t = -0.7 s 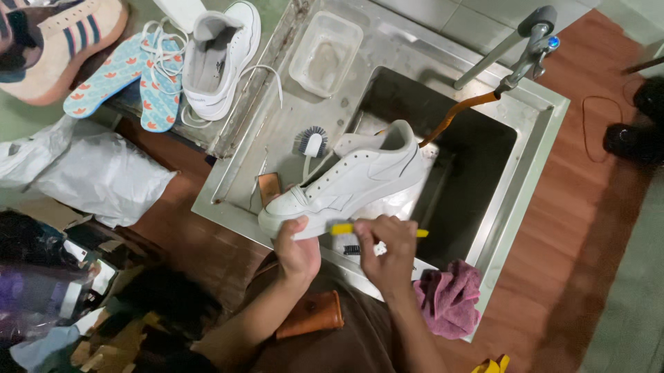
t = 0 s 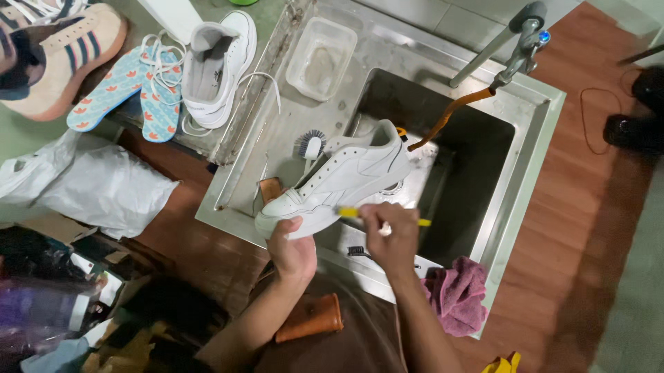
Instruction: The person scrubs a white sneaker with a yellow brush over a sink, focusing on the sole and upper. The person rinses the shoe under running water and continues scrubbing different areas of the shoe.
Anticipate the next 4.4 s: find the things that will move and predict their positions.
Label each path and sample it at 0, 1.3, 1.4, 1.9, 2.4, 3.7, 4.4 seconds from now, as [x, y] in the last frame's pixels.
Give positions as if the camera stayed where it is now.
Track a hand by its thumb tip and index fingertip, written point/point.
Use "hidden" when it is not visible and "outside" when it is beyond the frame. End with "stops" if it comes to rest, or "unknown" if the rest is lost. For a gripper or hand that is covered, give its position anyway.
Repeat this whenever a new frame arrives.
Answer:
white unlaced sneaker: [340, 183] [323, 192] [321, 189] [304, 179] [297, 161] [289, 155] [289, 159]
yellow-handled brush: [376, 217] [415, 198] [437, 191] [406, 210] [399, 234] [384, 237] [393, 250]
left hand: [299, 217]/[275, 188] [276, 213]/[266, 183] [269, 213]/[266, 183] [310, 184]/[335, 165] [289, 160]/[313, 140] [304, 183]/[316, 163] [297, 182]/[323, 164]
right hand: [356, 211]/[354, 218] [405, 191]/[403, 196] [430, 185]/[427, 191] [380, 227]/[394, 193] [392, 233]/[394, 232] [360, 223]/[366, 229] [377, 236]/[382, 239]

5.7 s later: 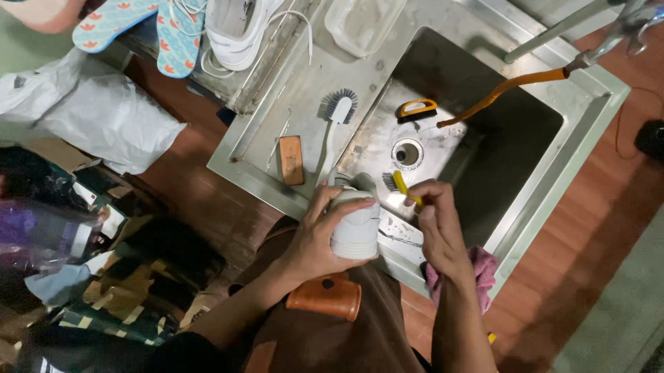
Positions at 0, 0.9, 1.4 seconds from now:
yellow-handled brush: [417, 201] [420, 257] [425, 255]
right hand: [418, 207]/[409, 194] [399, 251]/[405, 255] [408, 252]/[408, 256]

